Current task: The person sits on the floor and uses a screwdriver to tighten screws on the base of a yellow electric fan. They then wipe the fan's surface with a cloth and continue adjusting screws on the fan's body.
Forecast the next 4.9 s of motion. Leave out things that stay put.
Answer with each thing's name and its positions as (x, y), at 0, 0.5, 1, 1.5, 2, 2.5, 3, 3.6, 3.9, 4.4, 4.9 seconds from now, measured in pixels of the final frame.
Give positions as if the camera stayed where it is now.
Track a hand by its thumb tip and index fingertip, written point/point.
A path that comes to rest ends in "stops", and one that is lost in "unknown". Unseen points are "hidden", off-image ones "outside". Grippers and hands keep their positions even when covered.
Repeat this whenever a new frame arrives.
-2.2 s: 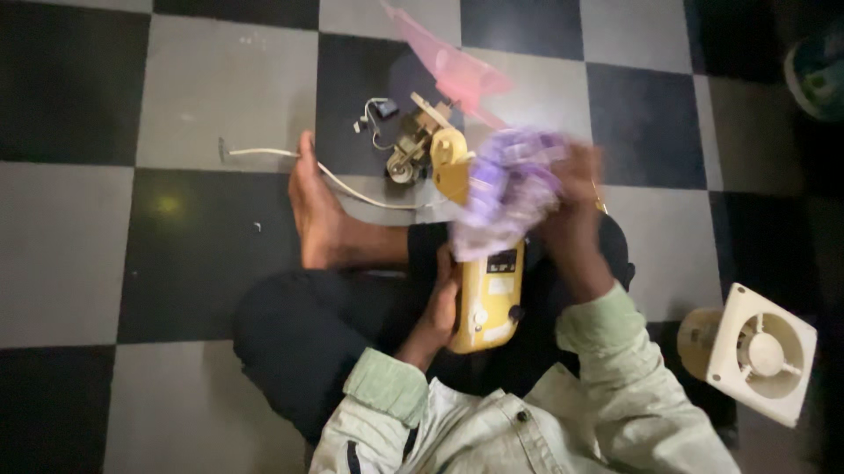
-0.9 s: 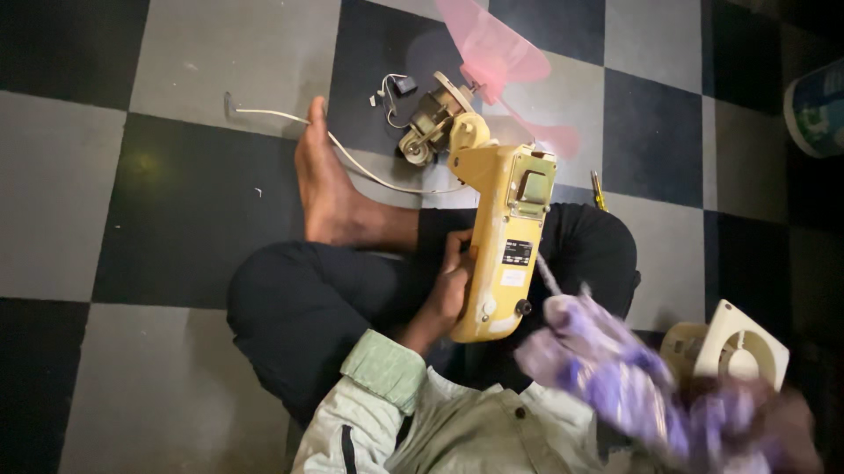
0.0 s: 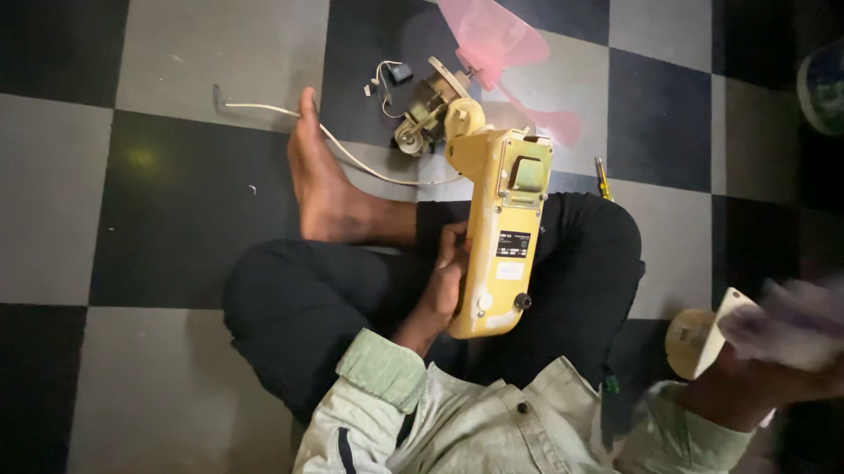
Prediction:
yellow electric fan with pink blades: (506, 211) (503, 214) (494, 201) (500, 218) (502, 218) (498, 218) stops
purple and white cloth: (785, 327) (477, 343) (503, 343) (583, 244) (543, 313) stops
right hand: (602, 311)/(614, 281) (491, 363)/(473, 333) (511, 364)/(495, 349) (596, 254)/(589, 232) (520, 226)/(540, 172) (513, 222)/(537, 175) (512, 224)/(539, 178) (515, 216)/(527, 192) (508, 207)/(514, 200) (592, 223)/(602, 220) (613, 318)/(612, 306)

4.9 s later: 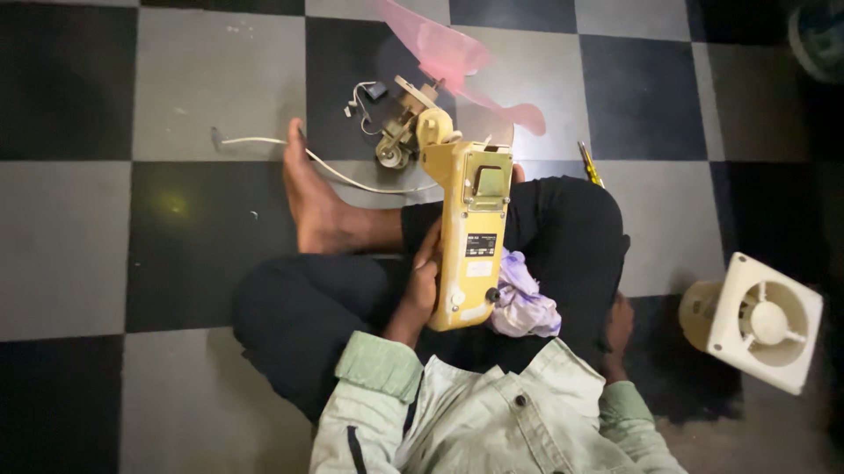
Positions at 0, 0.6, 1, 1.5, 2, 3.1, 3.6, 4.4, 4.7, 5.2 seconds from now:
green-handled screwdriver: hidden (646, 336) (577, 263) (548, 264) (543, 263) (560, 230) (567, 239) (573, 220) (578, 215) (588, 211)
left hand: (445, 250)/(453, 219) (446, 238)/(455, 209) (443, 238)/(451, 213) (447, 240)/(452, 214) (446, 239)/(453, 214) (453, 238)/(456, 212) stops
right hand: (616, 299)/(614, 287) (646, 319)/(649, 308) (589, 290)/(597, 276) (567, 292)/(578, 281) (562, 286)/(574, 279) (587, 251)/(595, 241) (583, 252)/(592, 241) (607, 247)/(588, 203) (594, 248)/(595, 224) (606, 239)/(619, 211)

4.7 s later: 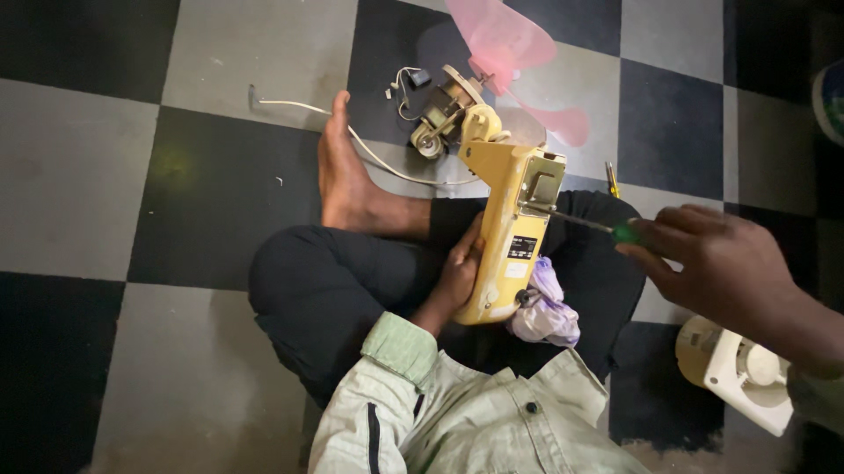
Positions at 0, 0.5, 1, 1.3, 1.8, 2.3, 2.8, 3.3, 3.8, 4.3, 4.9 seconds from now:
yellow electric fan with pink blades: (514, 215) (512, 214) (517, 213) (518, 210) (514, 209) (516, 206) (514, 207) (513, 208) (518, 160) (524, 164) (502, 193)
green-handled screwdriver: (615, 232) (622, 230) (612, 219) (620, 226) (619, 220) (621, 215) (617, 217) (639, 187) (550, 200) (565, 210) (542, 245)
left hand: (482, 239)/(485, 212) (481, 237)/(485, 211) (486, 237)/(490, 210) (487, 236)/(492, 208) (486, 234)/(490, 207) (487, 232)/(491, 206) (485, 232)/(491, 205) (481, 232)/(489, 207) (500, 199)/(501, 181) (386, 178)/(386, 176) (422, 193)/(423, 196)
right hand: (627, 266)/(630, 242) (637, 260)/(653, 235) (632, 238)/(639, 211) (667, 256)/(635, 221) (646, 256)/(652, 237) (632, 252)/(650, 224) (626, 249)/(656, 234) (633, 209)/(654, 197) (509, 232)/(558, 186) (520, 241)/(567, 187) (522, 248)/(548, 224)

